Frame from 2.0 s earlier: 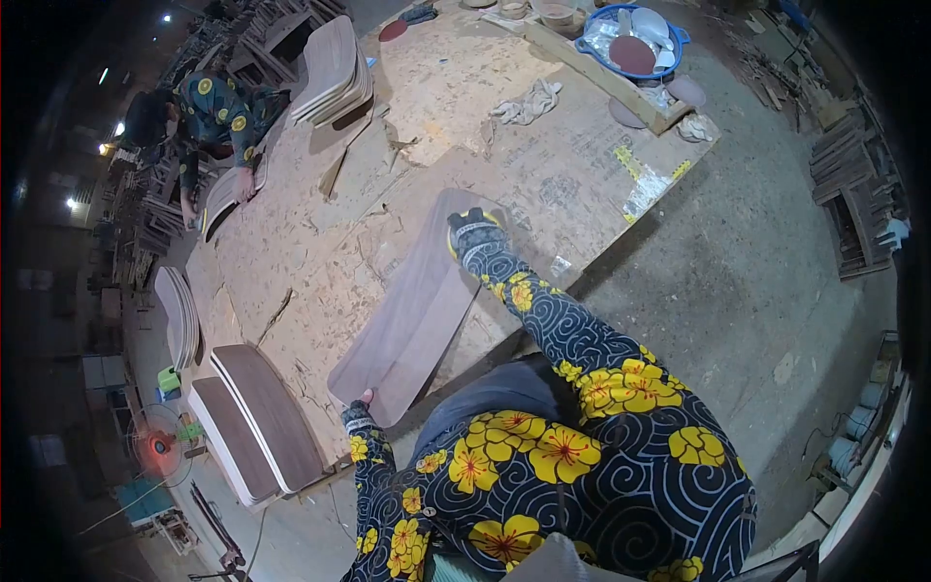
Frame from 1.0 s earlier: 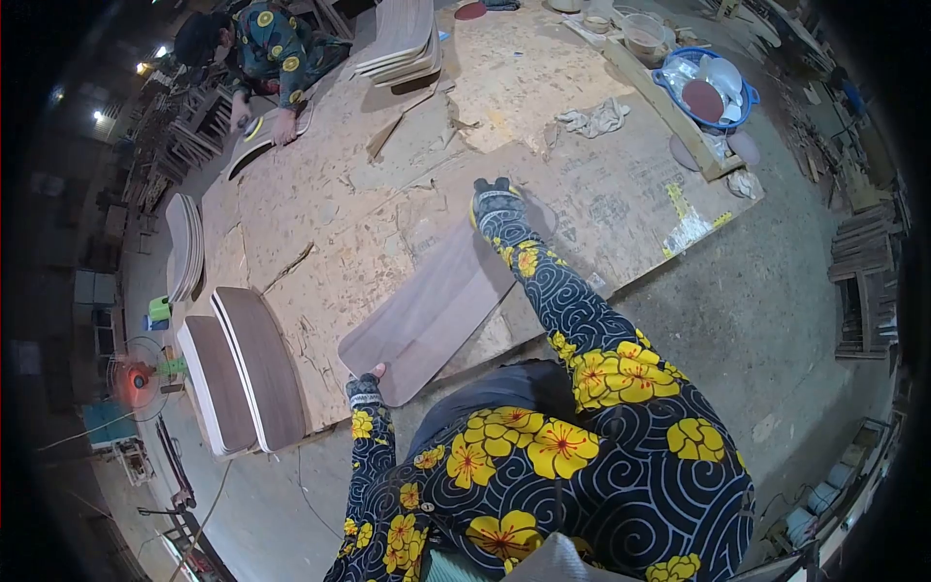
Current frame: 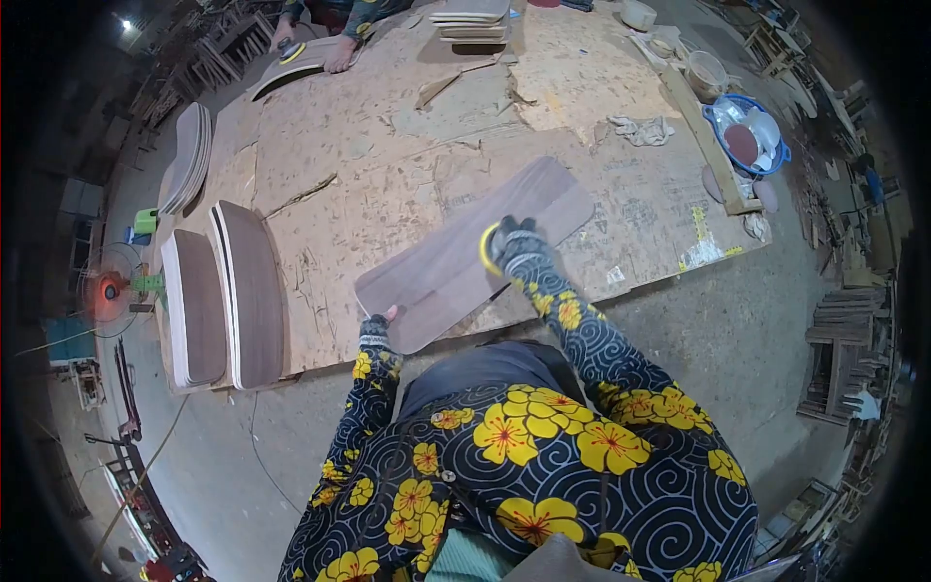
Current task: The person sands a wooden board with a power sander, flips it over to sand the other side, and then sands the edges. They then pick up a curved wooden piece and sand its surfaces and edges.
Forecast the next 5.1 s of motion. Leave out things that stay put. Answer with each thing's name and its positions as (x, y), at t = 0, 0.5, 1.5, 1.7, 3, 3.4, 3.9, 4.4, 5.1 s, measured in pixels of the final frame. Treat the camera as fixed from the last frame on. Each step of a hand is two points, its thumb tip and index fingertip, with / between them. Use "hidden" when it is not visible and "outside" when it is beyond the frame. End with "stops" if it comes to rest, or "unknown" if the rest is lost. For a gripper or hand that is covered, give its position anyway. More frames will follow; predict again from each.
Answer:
power sander with yellow pad: (506, 246) (484, 249) (441, 280) (466, 254) (489, 270) (507, 257) (464, 267) (449, 275) (535, 225)
left hand: (393, 308)/(387, 310) (391, 304)/(403, 306) (399, 290)/(416, 292) (398, 290)/(415, 292) (399, 286)/(418, 289) (395, 287)/(414, 290) (394, 286)/(414, 288) (393, 291)/(413, 293) (421, 299)/(415, 299)
right hand: (501, 251)/(508, 228) (477, 252)/(491, 226) (439, 290)/(450, 255) (451, 265)/(469, 234) (484, 280)/(496, 249) (501, 261)/(513, 236) (462, 277)/(470, 245) (449, 288)/(452, 255) (530, 213)/(541, 199)

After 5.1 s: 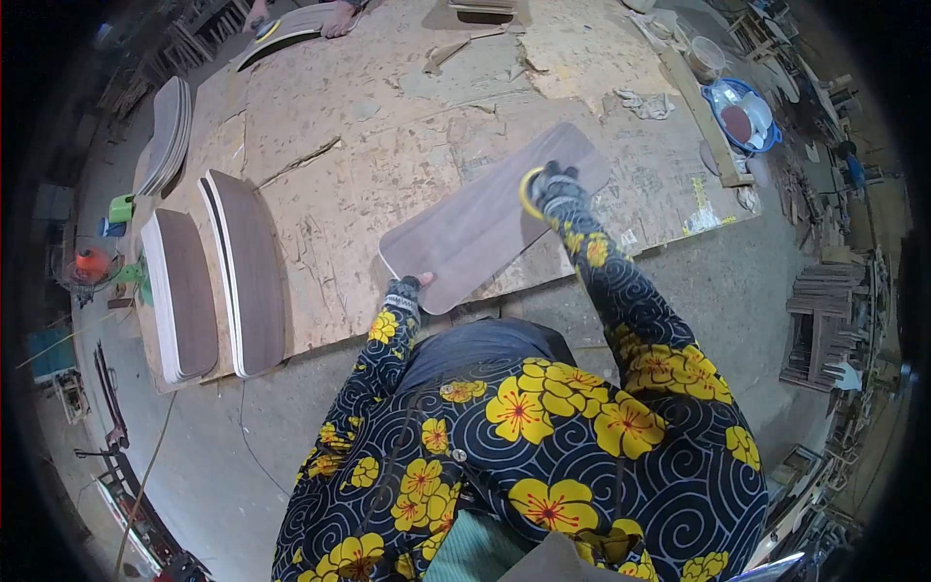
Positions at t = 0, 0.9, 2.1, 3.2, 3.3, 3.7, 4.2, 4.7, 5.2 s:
power sander with yellow pad: (547, 192) (533, 197) (569, 160) (590, 167) (590, 167) (591, 166) (572, 177) (565, 145) (580, 150)
left hand: (429, 270)/(420, 269) (429, 280)/(416, 266) (418, 284)/(405, 271) (422, 283)/(407, 263) (422, 283)/(407, 263) (417, 284)/(406, 271) (411, 292)/(396, 276) (415, 284)/(401, 273) (416, 285)/(404, 275)
right hand: (542, 180)/(552, 166) (527, 195)/(537, 174) (558, 154)/(563, 136) (579, 161)/(584, 147) (579, 161)/(584, 146) (579, 157)/(582, 146) (561, 173)/(565, 157) (555, 139)/(558, 125) (573, 143)/(577, 132)

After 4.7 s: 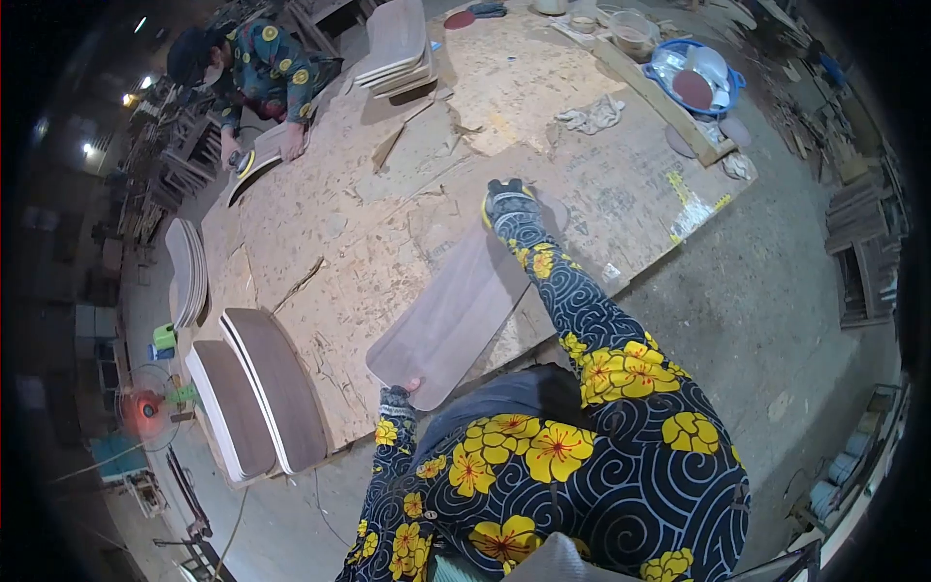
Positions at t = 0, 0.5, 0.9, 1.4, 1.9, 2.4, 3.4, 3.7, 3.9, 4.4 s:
power sander with yellow pad: (506, 205) (520, 205) (490, 246) (500, 268) (507, 210) (450, 275) (417, 314) (403, 345) (407, 339) (439, 327)
left hand: (413, 373)/(403, 365) (415, 373)/(407, 366) (415, 376)/(407, 369) (418, 379)/(411, 371) (420, 377)/(413, 370) (422, 374)/(415, 366) (394, 360)/(424, 348) (383, 366)/(419, 343) stops
right hand: (494, 203)/(494, 188) (511, 201)/(512, 187) (483, 243)/(482, 224) (498, 272)/(497, 253) (494, 205)/(500, 189) (444, 279)/(447, 255) (409, 324)/(413, 291) (406, 354)/(397, 324) (409, 351)/(402, 320) (442, 341)/(435, 308)

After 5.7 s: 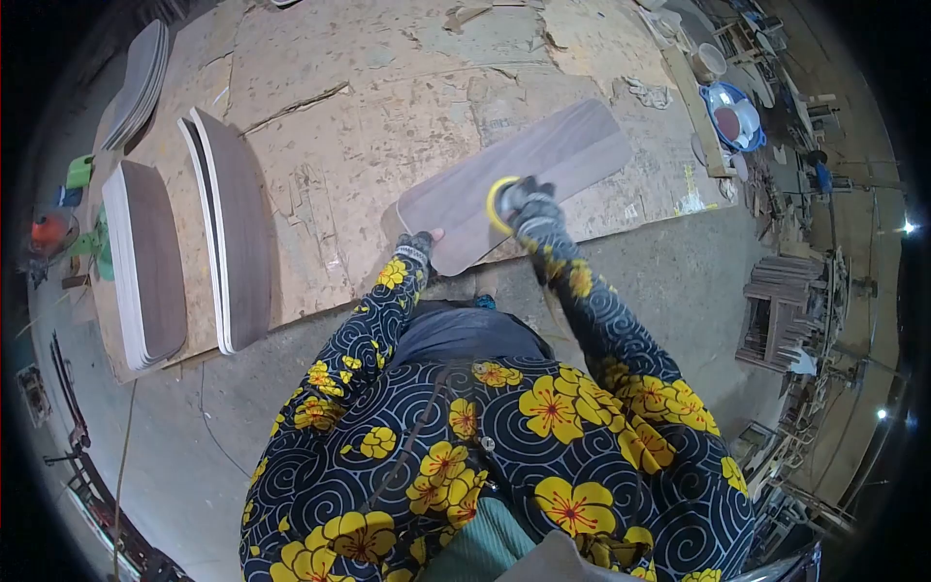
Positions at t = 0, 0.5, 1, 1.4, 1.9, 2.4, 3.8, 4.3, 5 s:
rounded brown wooden board: (515, 183) (511, 185) (514, 185) (515, 185) (512, 185) (509, 182) (512, 173) (487, 205) (488, 206)
power sander with yellow pad: (514, 204) (552, 189) (538, 210) (568, 191) (551, 202) (526, 208) (560, 215) (509, 195) (572, 139)
left hand: (445, 228)/(426, 228) (436, 229)/(420, 227) (440, 229)/(418, 228) (440, 228)/(420, 230) (437, 230)/(421, 230) (419, 218)/(399, 221) (422, 214)/(403, 187) (408, 276)/(388, 253) (420, 264)/(391, 237)
right hand: (513, 211)/(528, 185) (546, 190)/(561, 175) (534, 220)/(544, 189) (559, 201)/(572, 172) (542, 207)/(554, 188) (517, 223)/(530, 187) (557, 225)/(580, 194) (504, 205)/(513, 175) (565, 132)/(573, 120)

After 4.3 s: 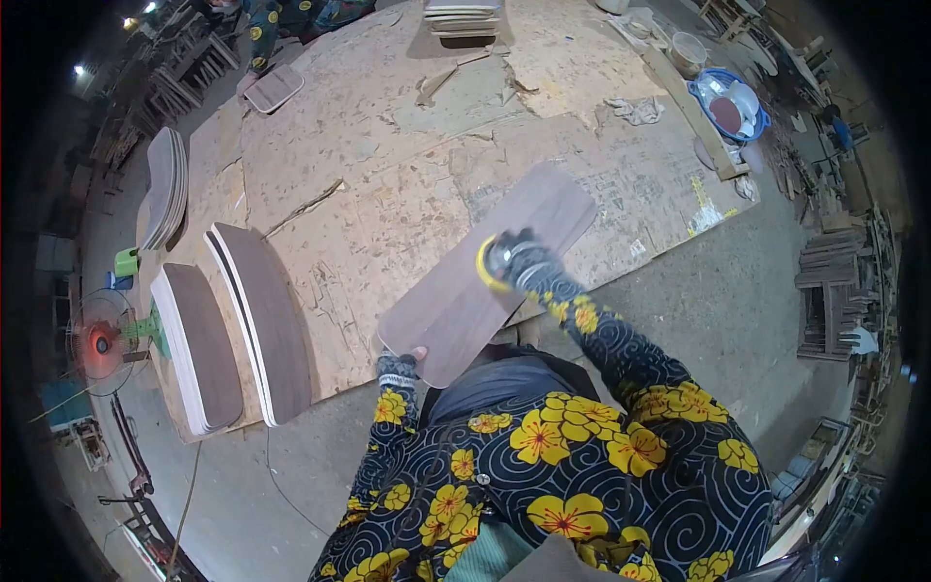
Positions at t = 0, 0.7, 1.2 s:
power sander with yellow pad: (503, 260) (550, 191) (551, 191)
right hand: (499, 271)/(504, 241) (541, 187)/(548, 172) (539, 189)/(545, 173)

